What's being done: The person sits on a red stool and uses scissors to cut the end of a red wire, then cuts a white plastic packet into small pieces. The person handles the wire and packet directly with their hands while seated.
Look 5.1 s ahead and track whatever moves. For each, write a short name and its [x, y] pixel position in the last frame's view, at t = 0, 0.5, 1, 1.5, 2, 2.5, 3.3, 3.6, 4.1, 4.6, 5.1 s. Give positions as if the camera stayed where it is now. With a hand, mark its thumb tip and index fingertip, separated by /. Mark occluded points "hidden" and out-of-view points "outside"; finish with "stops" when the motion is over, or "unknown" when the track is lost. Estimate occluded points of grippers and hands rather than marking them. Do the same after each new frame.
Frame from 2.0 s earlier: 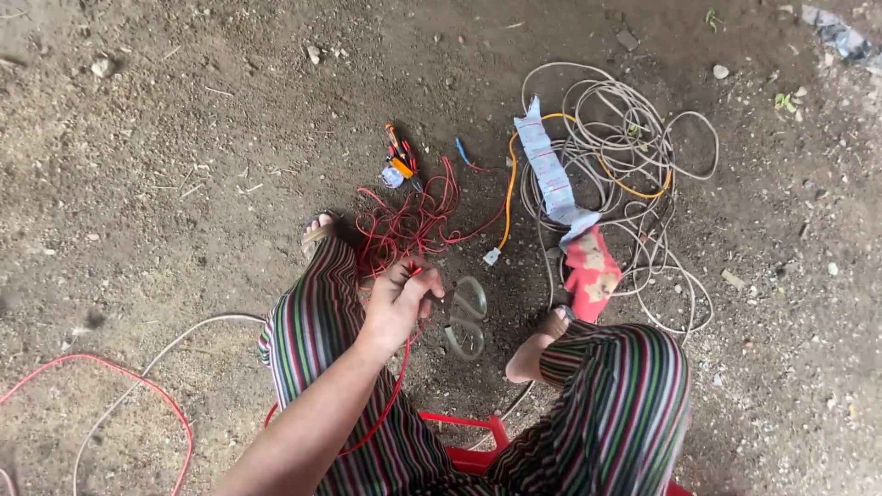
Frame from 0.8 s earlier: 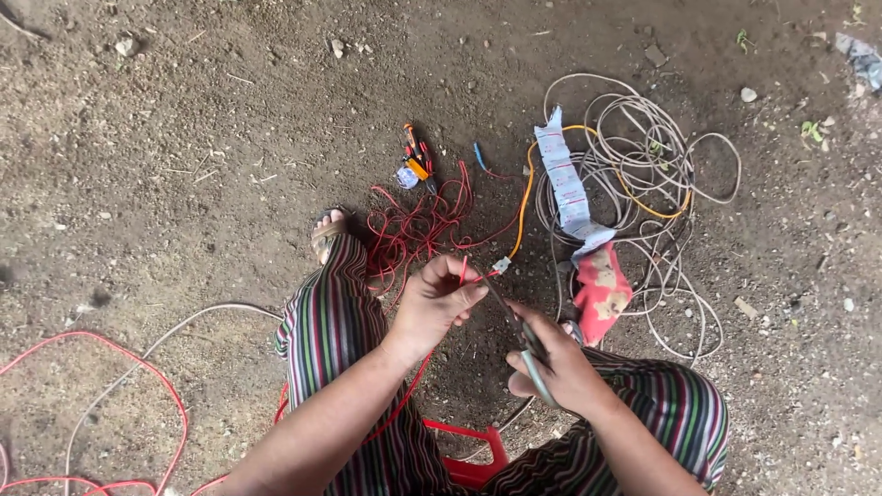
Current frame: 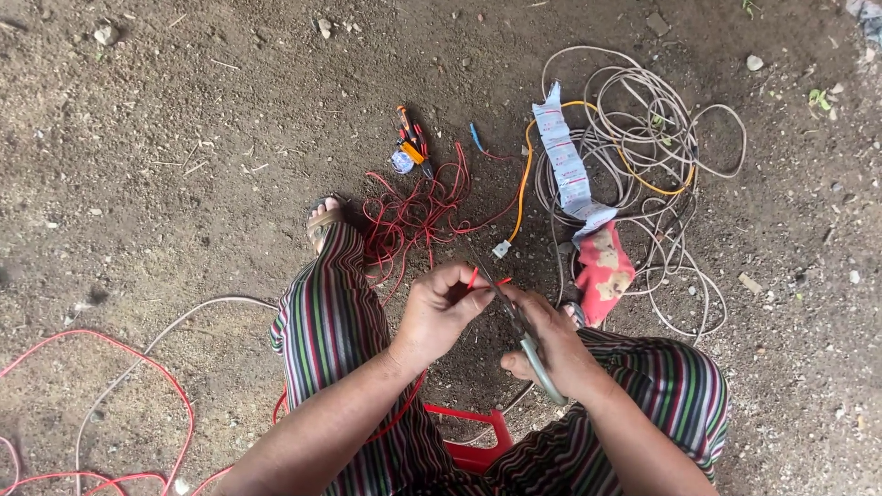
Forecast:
red wire: [471, 287] [472, 290] [467, 291] [458, 318] [471, 293] [466, 298] [464, 296] stops
left hand: [492, 291]/[488, 289] [484, 301]/[485, 303] [479, 302]/[478, 315] [483, 309]/[485, 311] [482, 303]/[480, 306] [486, 311]/[484, 322] [476, 310]/[478, 307] [482, 308]/[475, 306] [478, 303]/[475, 308] [470, 299]/[476, 319] [470, 301]/[476, 309]
right hand: [492, 363]/[504, 282] [490, 362]/[505, 293] [489, 371]/[501, 298] [479, 379]/[501, 286] [484, 371]/[505, 292] [474, 396]/[504, 281] [476, 391]/[502, 288] [478, 385]/[501, 292] [476, 380]/[498, 295] stops

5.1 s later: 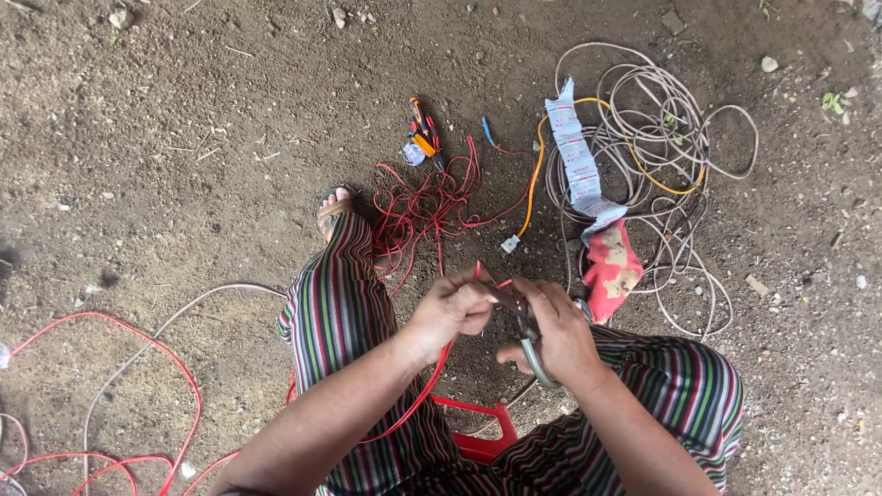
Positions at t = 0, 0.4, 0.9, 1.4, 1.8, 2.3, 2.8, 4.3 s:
left hand: [488, 289]/[494, 297] [483, 288]/[486, 292] [486, 281]/[487, 283] [485, 287]/[485, 302] [486, 285]/[487, 297] [485, 280]/[487, 280] [486, 284]/[485, 291] [489, 297]/[486, 297]
right hand: [492, 364]/[519, 280] [502, 356]/[503, 312] [498, 351]/[510, 303] [486, 362]/[513, 288] [484, 361]/[512, 285] [496, 349]/[509, 294] [485, 355]/[515, 289] [492, 363]/[519, 290]

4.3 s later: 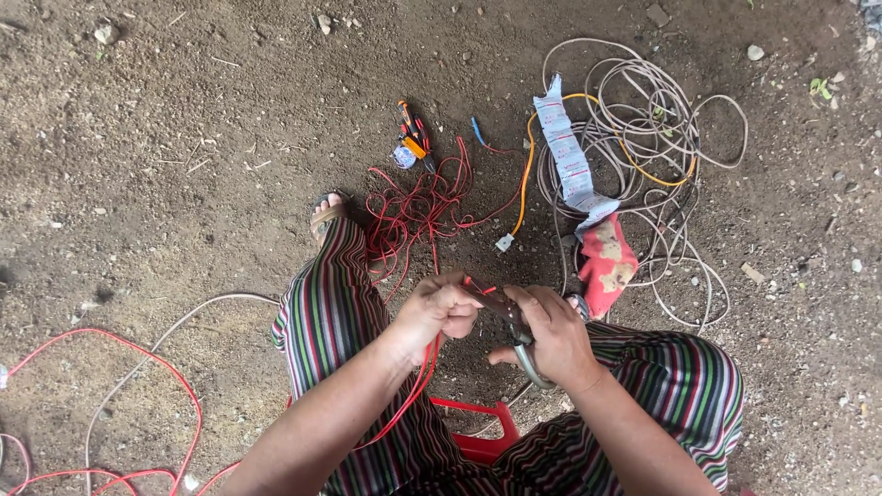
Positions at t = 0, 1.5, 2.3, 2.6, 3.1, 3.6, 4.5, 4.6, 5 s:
scissors with pale green handles: [514, 322] [505, 325] [506, 318] [511, 321] [515, 324] [524, 315] [573, 489] [603, 489] outside
red wire: [466, 285] [461, 284] [459, 277] [472, 283] [467, 276] [472, 306] [479, 280] [482, 285] [504, 326]
left hand: [478, 297]/[475, 297] [476, 295]/[475, 307] [485, 293]/[481, 284] [480, 287]/[480, 289] [484, 288]/[482, 300] [485, 311]/[483, 303] [494, 290]/[499, 287] [501, 297]/[505, 294] [515, 344]/[521, 345]
right hand: [485, 363]/[509, 289] [479, 378]/[495, 295] [493, 351]/[490, 298] [493, 344]/[487, 305] [479, 356]/[509, 290] [500, 361]/[510, 274] outside/[580, 469] outside/[609, 466] outside

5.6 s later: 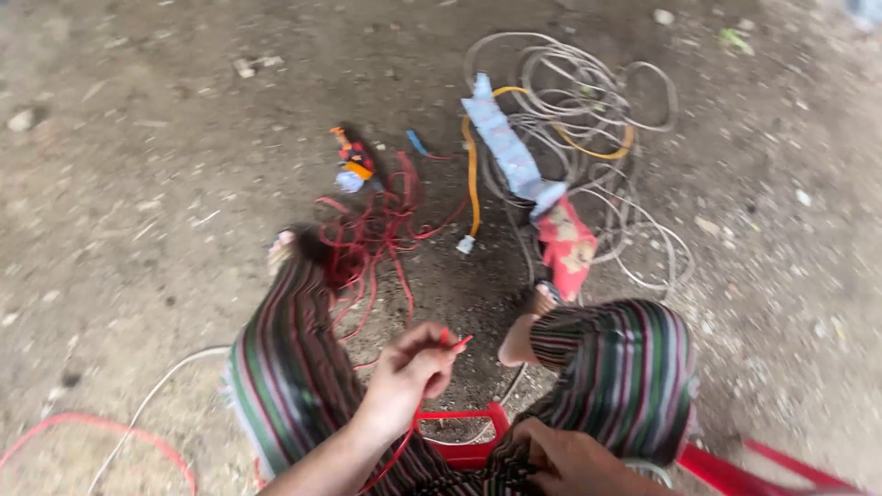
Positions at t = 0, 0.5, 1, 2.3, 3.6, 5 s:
red wire: [446, 343] [456, 353] [464, 407] [456, 364] [425, 311] [417, 314]
left hand: [451, 355]/[450, 354] [459, 360]/[459, 367] [466, 418]/[463, 409] [472, 372]/[468, 375] [437, 317]/[439, 323] [426, 317]/[428, 314]
right hand: [537, 480]/[517, 444] [488, 384]/[481, 348] [479, 408]/[498, 417] [471, 368]/[487, 373] [467, 321]/[452, 293] [447, 303]/[446, 304]

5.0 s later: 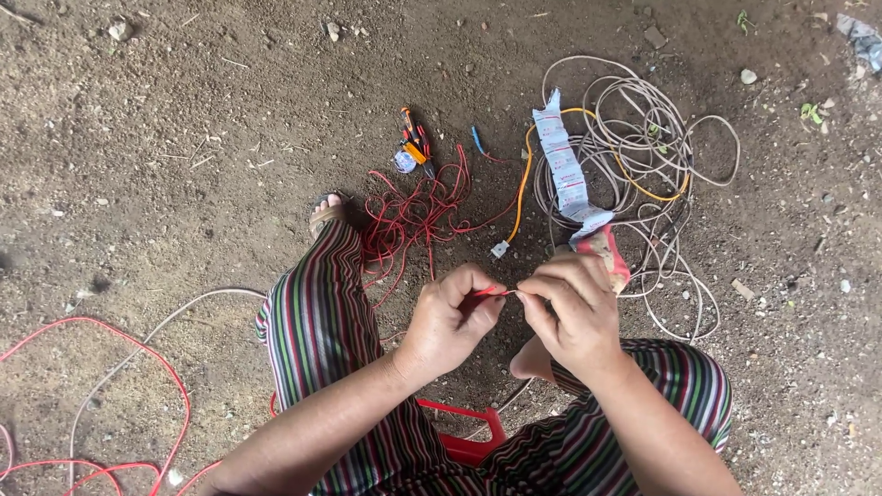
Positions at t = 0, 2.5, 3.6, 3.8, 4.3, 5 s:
scissors with pale green handles: hidden [639, 441] [504, 325] [505, 322] [502, 322] [502, 329]
red wire: [489, 291] [475, 304] [477, 305] [480, 304] [482, 296] [481, 294]
left hand: [496, 297]/[499, 294] [470, 309]/[473, 303] [467, 310]/[465, 296] [470, 317]/[468, 296] [470, 301]/[468, 290] [464, 299]/[462, 299]
right hand: [522, 287]/[522, 287] [646, 495]/[618, 455] [480, 370]/[513, 294] [479, 365]/[513, 294] [479, 363]/[511, 295] [481, 372]/[507, 305]

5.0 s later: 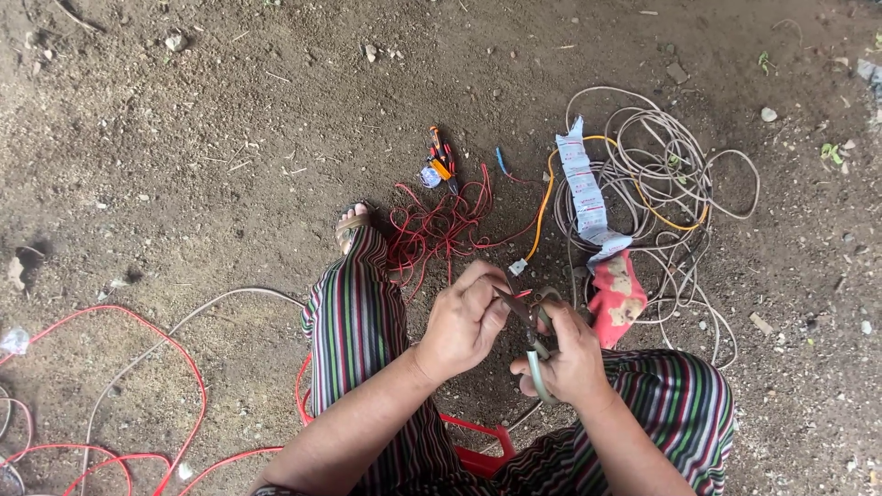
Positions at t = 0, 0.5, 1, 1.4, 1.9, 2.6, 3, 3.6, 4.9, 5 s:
left hand: [503, 298]/[499, 299] [504, 291]/[501, 289] [506, 290]/[503, 294] [507, 309]/[505, 322] [512, 304]/[514, 290] [515, 287]/[510, 288] [515, 291]/[514, 302] [513, 297]/[514, 304] [509, 296]/[508, 310] [510, 297]/[505, 311]
right hand: [511, 373]/[536, 312] [509, 359]/[538, 320] [507, 365]/[535, 328] [516, 374]/[548, 310] [521, 359]/[545, 323] [523, 356]/[521, 336] [512, 358]/[546, 323] [524, 356]/[550, 318] [510, 386]/[527, 333] [504, 386]/[534, 328]

